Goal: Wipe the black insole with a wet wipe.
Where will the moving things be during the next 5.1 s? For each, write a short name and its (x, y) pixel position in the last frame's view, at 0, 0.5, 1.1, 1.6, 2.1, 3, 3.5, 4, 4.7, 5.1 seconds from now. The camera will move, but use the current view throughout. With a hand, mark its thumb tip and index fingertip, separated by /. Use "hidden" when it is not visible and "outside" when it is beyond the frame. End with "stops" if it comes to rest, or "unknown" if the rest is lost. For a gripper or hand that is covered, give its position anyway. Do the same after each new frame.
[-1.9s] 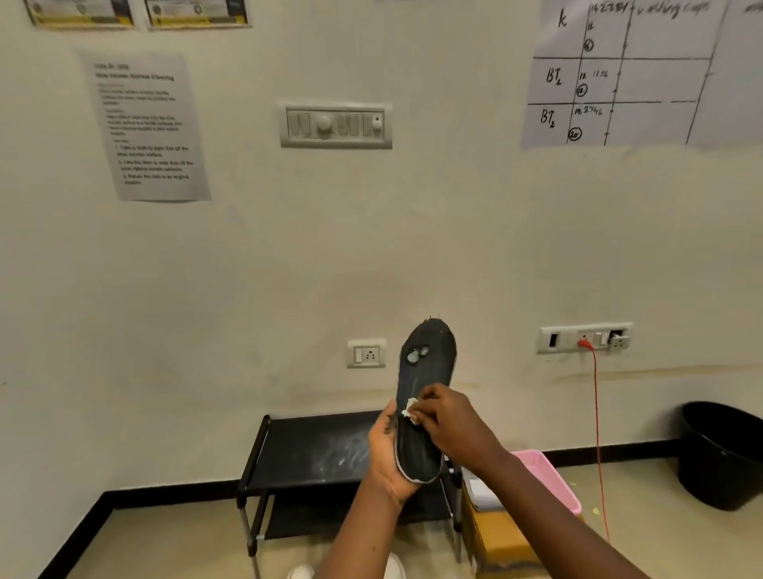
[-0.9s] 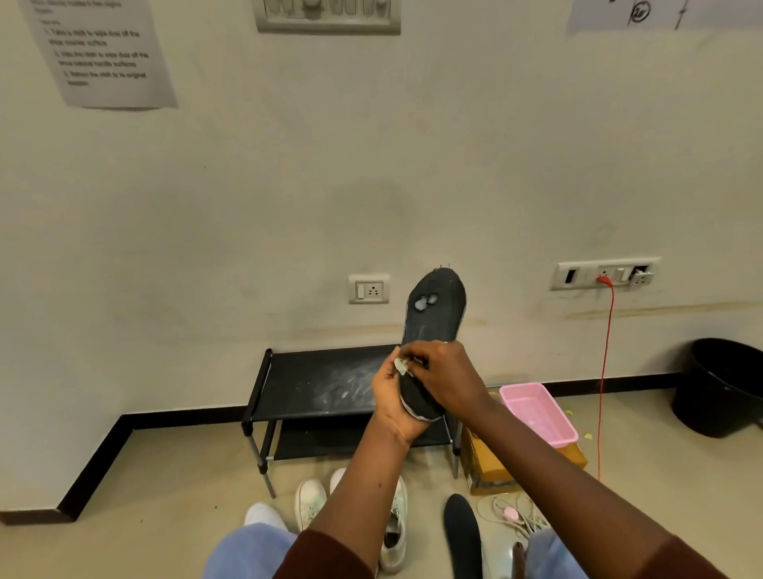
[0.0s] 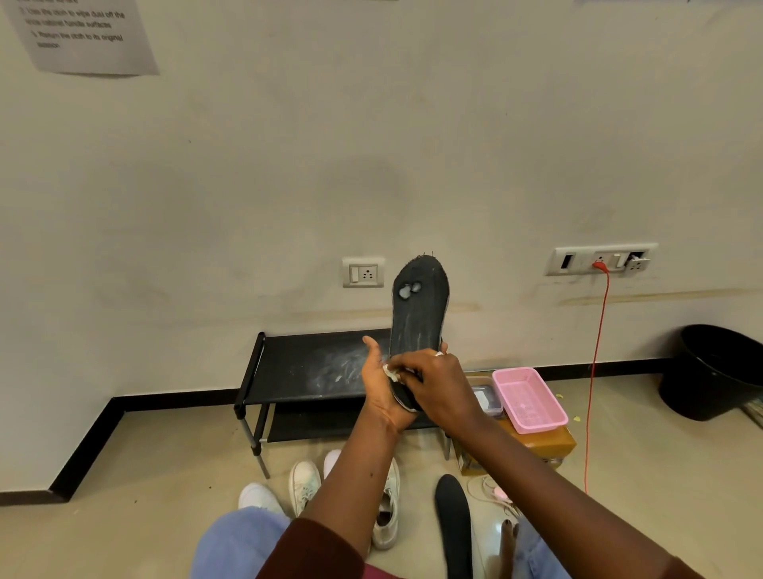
black insole with grey patches: (417, 333) (422, 336) (416, 354) (419, 371) (419, 380) (419, 391) (416, 386) (405, 380) (407, 371) (406, 371)
white wet wipe: (391, 372) (400, 365) (396, 388) (400, 361) (403, 374) (400, 366) (423, 348) (418, 365) (433, 369) (435, 380)
left hand: (372, 333)/(438, 344) (398, 343)/(441, 346) (393, 356)/(432, 356) (386, 362)/(427, 364) (386, 362)/(429, 366) (390, 360)/(433, 371) (400, 361)/(436, 374) (414, 369)/(430, 376) (437, 389)/(433, 383) (431, 379)/(425, 368)
right hand: (399, 364)/(387, 359) (407, 357)/(398, 350) (400, 381)/(391, 373) (406, 354)/(397, 345) (409, 363)/(402, 357) (407, 362)/(399, 358) (431, 347)/(419, 336) (425, 362)/(419, 355) (442, 344)/(433, 344) (432, 351)/(432, 353)

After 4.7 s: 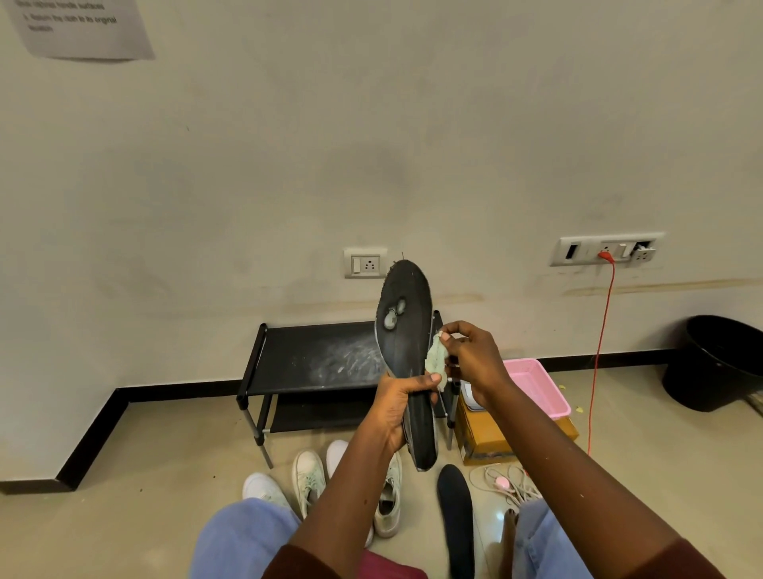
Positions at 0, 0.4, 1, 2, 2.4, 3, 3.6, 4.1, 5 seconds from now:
black insole with grey patches: (410, 362) (408, 362) (395, 362) (385, 362) (402, 364) (391, 350) (396, 352) (396, 354) (410, 371)
white wet wipe: (436, 359) (438, 370) (435, 366) (396, 408) (406, 361) (408, 407) (417, 381) (411, 396) (408, 417)
left hand: (440, 379)/(436, 373) (435, 369)/(428, 358) (428, 375)/(420, 366) (379, 358)/(403, 340) (389, 364)/(421, 358) (374, 360)/(403, 345) (378, 369)/(409, 358) (386, 359)/(410, 351) (383, 366)/(432, 372)
right hand: (445, 335)/(436, 334) (435, 341)/(435, 343) (450, 357)/(441, 360) (405, 443)/(383, 404) (404, 393)/(392, 352) (411, 428)/(395, 384) (432, 414)/(405, 370) (430, 416)/(395, 378) (426, 437)/(385, 402)

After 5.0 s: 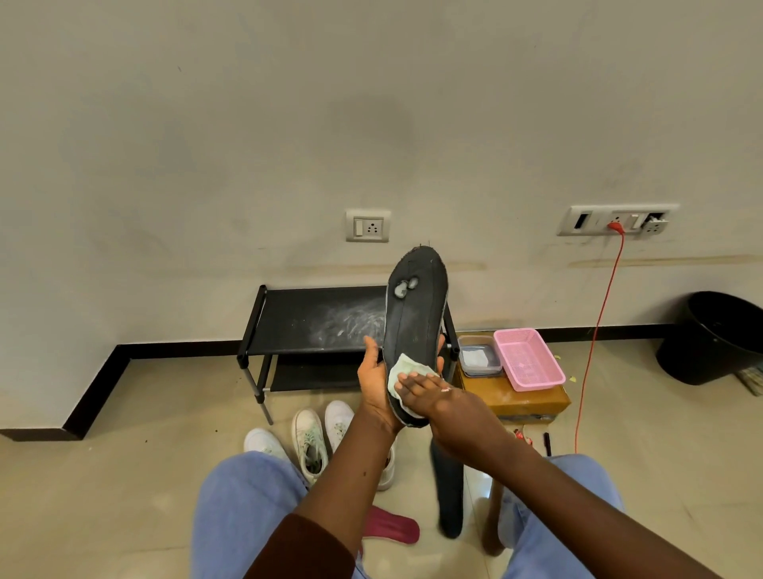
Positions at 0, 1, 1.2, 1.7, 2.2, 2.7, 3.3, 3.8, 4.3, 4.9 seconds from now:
black insole with grey patches: (412, 334) (417, 341) (416, 350) (403, 337) (407, 334) (408, 333) (414, 342) (406, 368) (402, 406) (408, 411)
white wet wipe: (409, 378) (399, 357) (403, 332) (397, 379) (417, 330) (414, 372) (425, 311) (420, 342) (406, 349) (387, 355)
left hand: (385, 328)/(435, 336) (392, 346)/(425, 350) (394, 344)/(424, 338) (366, 325)/(410, 329) (384, 329)/(430, 331) (379, 332)/(428, 346) (388, 335)/(432, 334) (398, 310)/(427, 317) (388, 326)/(412, 317) (389, 306)/(412, 336)
right hand: (427, 398)/(387, 363) (409, 378)/(383, 338) (410, 352)/(388, 315) (410, 413)/(378, 363) (420, 353)/(409, 311) (415, 400)/(399, 352) (424, 321)/(422, 300) (421, 352)/(421, 329) (395, 369)/(398, 336) (400, 380)/(379, 335)

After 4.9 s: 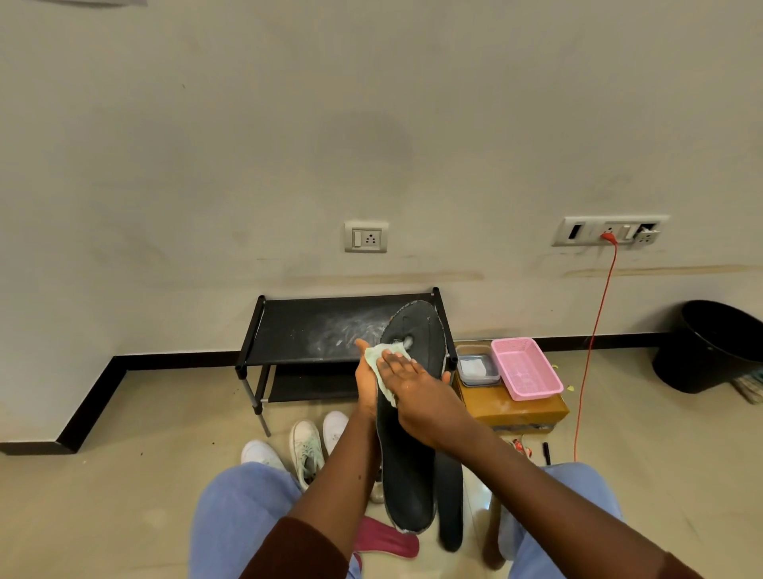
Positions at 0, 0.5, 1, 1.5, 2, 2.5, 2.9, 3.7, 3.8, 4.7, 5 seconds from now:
black insole with grey patches: (408, 419) (408, 420) (406, 422) (408, 426) (406, 425) (402, 421) (399, 418) (401, 409) (400, 410) (411, 407) (426, 411)
white wet wipe: (386, 364) (382, 376) (389, 356) (419, 324) (399, 355) (421, 324) (400, 384) (416, 348) (414, 369) (428, 364) (433, 360)
left hand: (389, 316)/(411, 345) (398, 340)/(423, 361) (389, 346)/(409, 345) (412, 354)/(428, 341) (408, 345)/(427, 347) unknown
right hand: (400, 389)/(378, 344) (394, 403)/(369, 364) (403, 378)/(385, 337) (423, 348)/(414, 313) (412, 373)/(389, 337) (420, 350)/(416, 314) (405, 401)/(389, 370) (411, 374)/(409, 338) (406, 394)/(405, 364) (423, 368)/(435, 365) (433, 346)/(444, 359)

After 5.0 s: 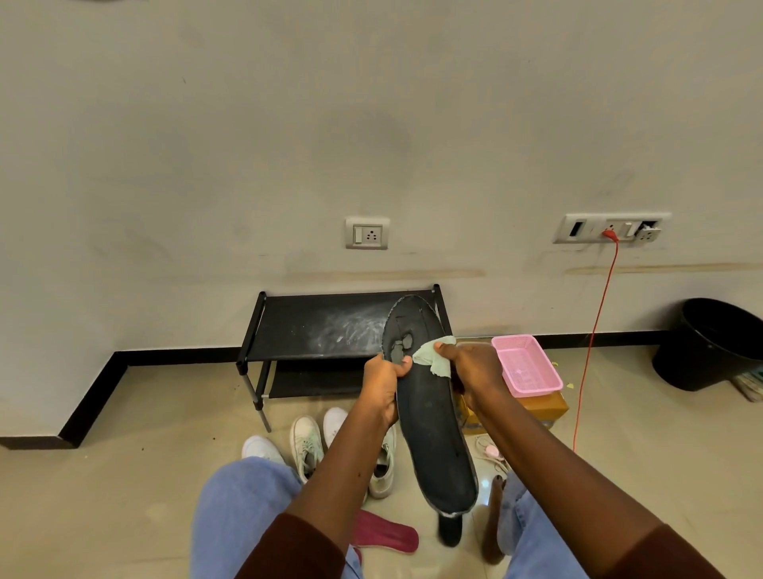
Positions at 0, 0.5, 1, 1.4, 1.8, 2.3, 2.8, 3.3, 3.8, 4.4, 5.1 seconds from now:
black insole with grey patches: (427, 406) (419, 420) (419, 430) (415, 429) (414, 428) (420, 412) (431, 409) (429, 406) (406, 410) (406, 415) (403, 402)
white wet wipe: (434, 356) (433, 336) (431, 328) (436, 324) (448, 323) (453, 320) (415, 326) (417, 346) (386, 348) (383, 369) (402, 334)
left hand: (414, 365)/(415, 352) (412, 375)/(414, 362) (417, 387)/(417, 375) (416, 382)/(418, 369) (420, 376)/(426, 363) (403, 348)/(427, 357) (390, 342)/(426, 344) (384, 340)/(424, 343) (366, 329)/(422, 341) (379, 356)/(405, 359) (393, 335)/(417, 337)
right hand: (434, 342)/(445, 355) (429, 326)/(438, 332) (418, 318)/(425, 320) (431, 320)/(429, 321) (445, 322)/(442, 324) (453, 302)/(456, 304) (424, 329)/(416, 312) (432, 340)/(426, 325) (404, 356)/(383, 341) (390, 370)/(376, 360) (418, 340)/(401, 318)

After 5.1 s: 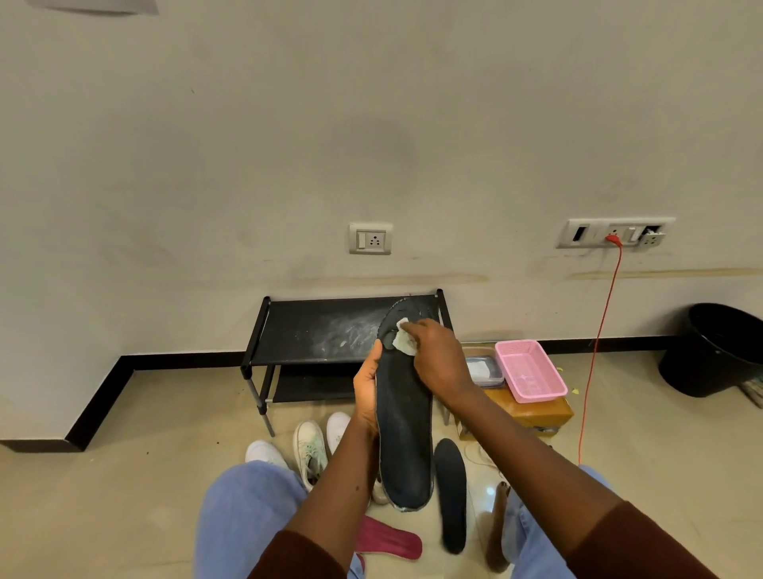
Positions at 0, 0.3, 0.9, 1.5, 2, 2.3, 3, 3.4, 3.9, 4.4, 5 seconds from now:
black insole with grey patches: (405, 406) (401, 401) (404, 398) (396, 381) (399, 385) (393, 376) (404, 381) (403, 370) (401, 366) (406, 376) (397, 369)
white wet wipe: (404, 339) (385, 373) (403, 332) (393, 401) (409, 329) (404, 375) (406, 329) (381, 379) (383, 376) (379, 355) (376, 390)
left hand: (395, 339)/(419, 341) (367, 340)/(412, 345) (400, 346)/(422, 346) (363, 339)/(404, 331) (384, 362)/(405, 356) (377, 359)/(397, 353) (384, 356)/(412, 351) (365, 341)/(428, 353) (366, 343)/(417, 345) (366, 343)/(414, 344) (361, 337)/(409, 347)
right hand: (420, 345)/(403, 323) (406, 380)/(380, 364) (419, 327)/(407, 312) (409, 416)/(393, 398) (418, 336)/(411, 321) (412, 379)/(407, 364) (417, 335)/(407, 316) (394, 371)/(376, 366) (395, 365)/(380, 364) (385, 355)/(378, 352) (391, 393)/(377, 390)

